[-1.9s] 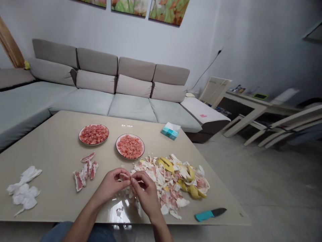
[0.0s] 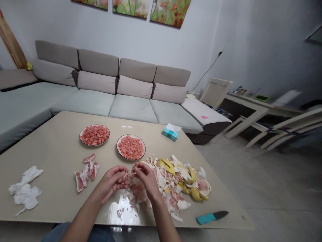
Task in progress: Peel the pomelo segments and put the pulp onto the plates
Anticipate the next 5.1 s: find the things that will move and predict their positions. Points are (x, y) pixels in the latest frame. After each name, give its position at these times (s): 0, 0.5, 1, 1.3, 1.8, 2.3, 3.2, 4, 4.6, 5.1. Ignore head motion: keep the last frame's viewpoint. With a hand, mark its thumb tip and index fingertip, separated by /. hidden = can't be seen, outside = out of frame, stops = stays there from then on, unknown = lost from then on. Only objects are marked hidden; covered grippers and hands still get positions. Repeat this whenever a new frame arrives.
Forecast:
left hand: (126, 172)/(128, 171) (125, 169)/(126, 168) (126, 171)/(127, 170) (128, 173)/(128, 170) (129, 174)/(128, 171) (127, 171)/(126, 170) (127, 173)/(126, 166) (130, 176)/(129, 171) stops
right hand: (135, 167)/(134, 164) (130, 169)/(126, 165) (130, 177)/(128, 178) (132, 178)/(130, 180) (134, 177)/(130, 178) (142, 171)/(139, 172) (128, 173)/(126, 174) (131, 172)/(130, 177) (130, 174)/(130, 176) (134, 174)/(132, 178)

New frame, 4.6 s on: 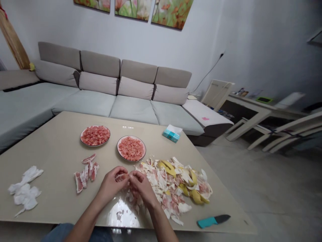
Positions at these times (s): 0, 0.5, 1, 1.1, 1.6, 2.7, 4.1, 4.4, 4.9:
pink pomelo segment: (127, 177) (129, 179) (120, 172) (119, 171) (127, 174) (132, 178) (131, 180) (133, 177) (130, 179)
left hand: (129, 178)/(128, 173) (129, 180)/(129, 173) (126, 172)/(125, 168) (124, 170)/(124, 166) (127, 175)/(126, 168) (131, 180)/(129, 175) (130, 176)/(131, 174) (133, 180)/(134, 180) (130, 180)/(132, 184)
right hand: (130, 176)/(130, 178) (135, 176)/(133, 180) (134, 149)/(133, 146) (136, 151)/(135, 146) (132, 178)/(132, 172) (135, 178)/(136, 174) (141, 178)/(138, 175) (136, 179)/(135, 175) (133, 181)/(131, 176)

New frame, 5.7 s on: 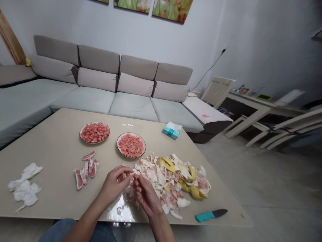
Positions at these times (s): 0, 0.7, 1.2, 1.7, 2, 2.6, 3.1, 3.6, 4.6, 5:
pink pomelo segment: (134, 175) (133, 178) (133, 177) (132, 175) (131, 175) (131, 178) (132, 180) (142, 176) (135, 177) (134, 177)
left hand: (131, 176)/(133, 174) (134, 179)/(134, 175) (132, 179)/(133, 177) (131, 175)/(130, 174) (133, 177)/(132, 170) (133, 180)/(132, 181) (133, 182)/(131, 184) (134, 145)/(133, 144) (132, 176)/(138, 175) (132, 177)/(136, 177)
right hand: (139, 175)/(134, 176) (135, 180)/(133, 179) (136, 178)/(134, 179) (137, 174)/(134, 174) (136, 174)/(132, 174) (131, 182)/(131, 175) (134, 179)/(132, 179) (142, 173)/(139, 174) (136, 176)/(133, 177) (135, 176)/(132, 178)

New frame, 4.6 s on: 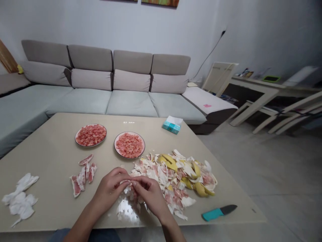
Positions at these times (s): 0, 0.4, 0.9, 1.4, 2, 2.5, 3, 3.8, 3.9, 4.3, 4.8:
pink pomelo segment: (131, 182) (130, 181) (129, 181) (120, 177) (122, 177) (117, 172) (119, 171) (126, 174) (126, 173) (128, 174) (130, 178)
left hand: (128, 181)/(134, 179) (128, 182)/(133, 181) (127, 183)/(132, 183) (121, 177)/(124, 177) (122, 177)/(126, 177) (122, 168)/(123, 174) (121, 169)/(120, 166) (125, 174)/(123, 168) (125, 175)/(125, 169) (125, 178)/(125, 176) (129, 185)/(132, 172)
right hand: (131, 182)/(129, 182) (131, 181)/(128, 182) (131, 181)/(128, 183) (135, 179)/(133, 182) (136, 149)/(135, 148) (131, 137)/(132, 134) (135, 144)/(132, 141) (131, 178)/(130, 173) (132, 178)/(130, 173) (136, 181)/(131, 176) (135, 183)/(132, 183)

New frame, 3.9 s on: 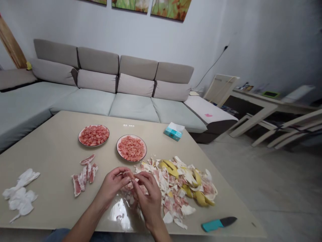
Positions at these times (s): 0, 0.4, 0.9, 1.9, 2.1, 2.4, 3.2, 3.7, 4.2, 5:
pink pomelo segment: (130, 175) (133, 176) (134, 181) (133, 183) (133, 183) (133, 182) (133, 183) (129, 181) stops
left hand: (129, 177)/(129, 171) (130, 180)/(130, 178) (134, 187)/(136, 174) (134, 189)/(135, 178) (133, 190)/(136, 178) (135, 192)/(135, 176) (136, 193)/(133, 177) (131, 188)/(126, 172) (133, 191)/(129, 178) (134, 189)/(131, 176)
right hand: (136, 181)/(134, 175) (140, 184)/(136, 178) (139, 186)/(137, 186) (137, 181)/(136, 182) (136, 182)/(136, 186) (137, 183)/(136, 188) (137, 185)/(138, 190) (139, 193)/(139, 199) (132, 187)/(130, 189) (139, 188)/(136, 191)

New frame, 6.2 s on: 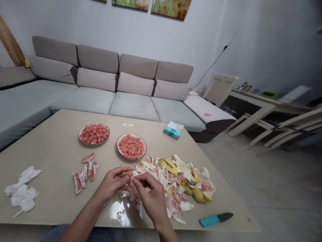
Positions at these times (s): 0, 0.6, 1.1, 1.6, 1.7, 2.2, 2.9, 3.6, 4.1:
right hand: (135, 179)/(133, 182) (141, 179)/(138, 182) (129, 183)/(131, 174) (135, 180)/(131, 182) (135, 180)/(132, 183) (137, 178)/(134, 184) (136, 178)/(134, 184) (140, 178)/(138, 184) (136, 179)/(136, 181)

